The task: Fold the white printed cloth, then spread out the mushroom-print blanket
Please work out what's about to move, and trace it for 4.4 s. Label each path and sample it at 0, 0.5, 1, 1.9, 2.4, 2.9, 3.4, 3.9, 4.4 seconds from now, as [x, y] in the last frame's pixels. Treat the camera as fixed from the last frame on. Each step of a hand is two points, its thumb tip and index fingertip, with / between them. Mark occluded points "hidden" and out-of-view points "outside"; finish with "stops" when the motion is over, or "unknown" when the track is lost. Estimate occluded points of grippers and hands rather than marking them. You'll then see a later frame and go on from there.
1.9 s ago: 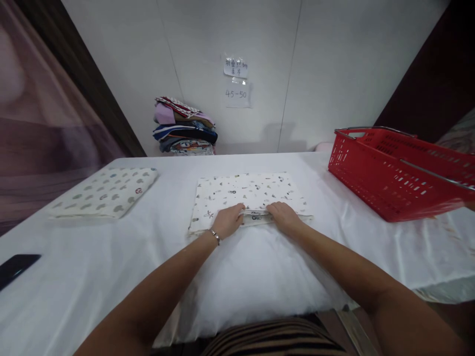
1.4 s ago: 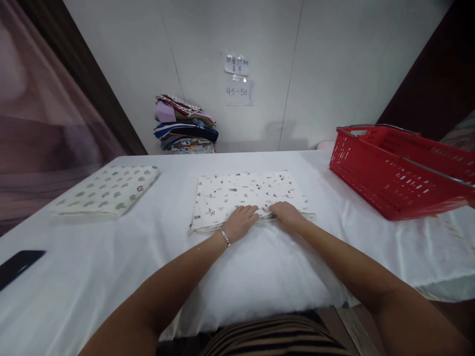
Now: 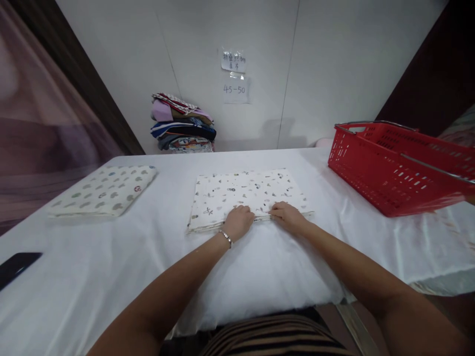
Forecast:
white printed cloth: [246, 194] [246, 193] [246, 193] [244, 194] [253, 196] [257, 206] [257, 207] [253, 206] [252, 209]
left hand: [255, 217]/[251, 221] [250, 215]/[252, 217] [249, 221]/[254, 220] [243, 221]/[254, 218] [246, 224]/[251, 220] [236, 234]/[244, 225] [186, 244]/[185, 237] [188, 241]/[193, 238] [187, 242]/[192, 238]
right hand: [272, 216]/[268, 216] [275, 212]/[271, 215] [278, 217]/[270, 219] [306, 206]/[313, 213] [308, 206]/[312, 205] [311, 215]/[311, 205] [210, 244]/[205, 238] [205, 238]/[202, 235] [202, 233]/[210, 239]

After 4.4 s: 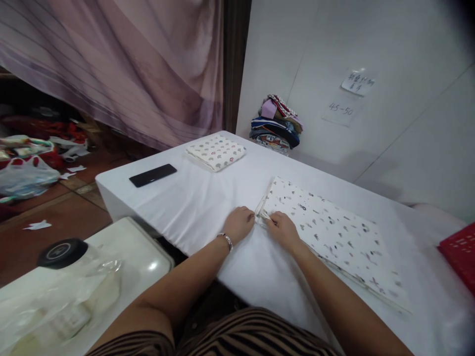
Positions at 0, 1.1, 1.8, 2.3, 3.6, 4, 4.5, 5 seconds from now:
right hand: [267, 219]/[270, 228] [263, 224]/[263, 224] [271, 213]/[273, 221] [265, 217]/[265, 222] [262, 223]/[262, 225] [262, 221]/[263, 227] [280, 227]/[275, 226] [302, 218]/[295, 220]

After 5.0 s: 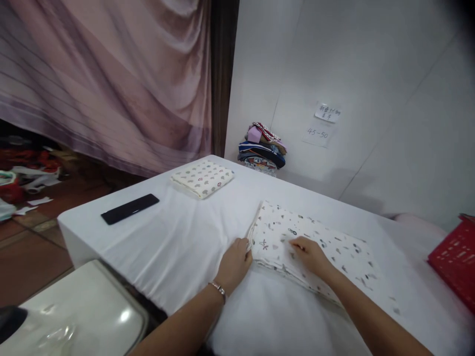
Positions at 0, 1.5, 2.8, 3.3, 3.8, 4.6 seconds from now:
white printed cloth: [315, 249] [300, 255] [289, 250] [287, 251] [281, 244] [307, 245]
right hand: [294, 246]/[288, 248] [263, 217]/[263, 219] [263, 208]/[265, 207] [263, 206]/[265, 206] unknown

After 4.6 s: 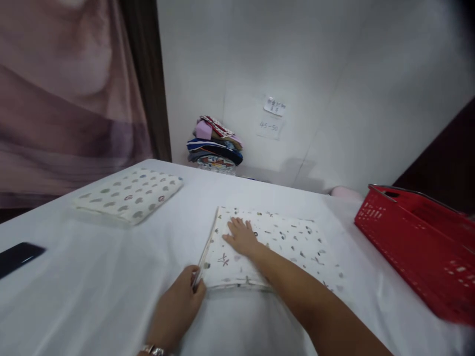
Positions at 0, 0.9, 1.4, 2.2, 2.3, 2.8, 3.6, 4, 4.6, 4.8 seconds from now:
white printed cloth: [271, 247] [262, 247] [261, 250] [264, 248] [267, 248] [270, 244] [275, 247] [274, 247] [275, 250] [276, 250]
right hand: [224, 236]/[228, 223] [264, 221]/[267, 211] [277, 221]/[281, 213] [302, 224]/[306, 218] [303, 226]/[307, 219] [329, 243]/[327, 238] [347, 282]/[357, 294] [345, 285]/[355, 297] [344, 284]/[349, 290] [348, 281]/[350, 286]

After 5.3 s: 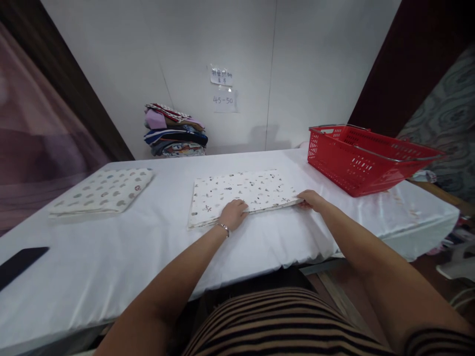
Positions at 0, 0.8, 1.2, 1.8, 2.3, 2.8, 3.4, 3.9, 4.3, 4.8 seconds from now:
left hand: [246, 212]/[247, 210] [246, 209]/[249, 207] [248, 206]/[252, 206] [249, 209]/[255, 210] [256, 208]/[256, 210] [256, 208]/[257, 209] [257, 208]/[258, 207] [262, 210]/[262, 211] [253, 194]/[253, 194] [256, 187]/[256, 181]
right hand: [297, 196]/[297, 197] [285, 202]/[283, 199] [276, 203]/[273, 205] [276, 202]/[275, 206] [275, 205]/[273, 208] [274, 205]/[272, 207] [276, 205]/[272, 206] stops

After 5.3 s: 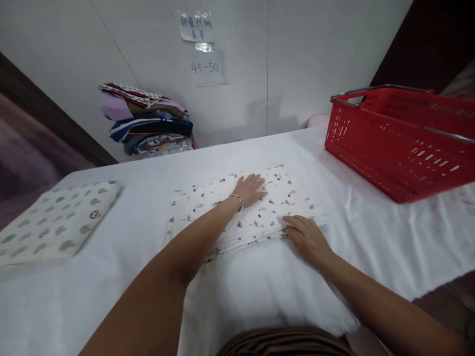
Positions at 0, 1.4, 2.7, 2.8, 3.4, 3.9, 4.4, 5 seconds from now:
left hand: [263, 191]/[262, 180] [257, 238]/[263, 235] [264, 238]/[265, 238] [264, 237]/[266, 238] [262, 237]/[265, 239] [262, 237]/[266, 239] [262, 237]/[266, 237] [265, 239]/[267, 240]
right hand: [291, 232]/[284, 232] [291, 232]/[284, 231] [267, 216]/[263, 217] [265, 216]/[261, 216] [289, 205]/[286, 205] [310, 196]/[308, 198] [310, 208]/[315, 211] [289, 235]/[283, 230]

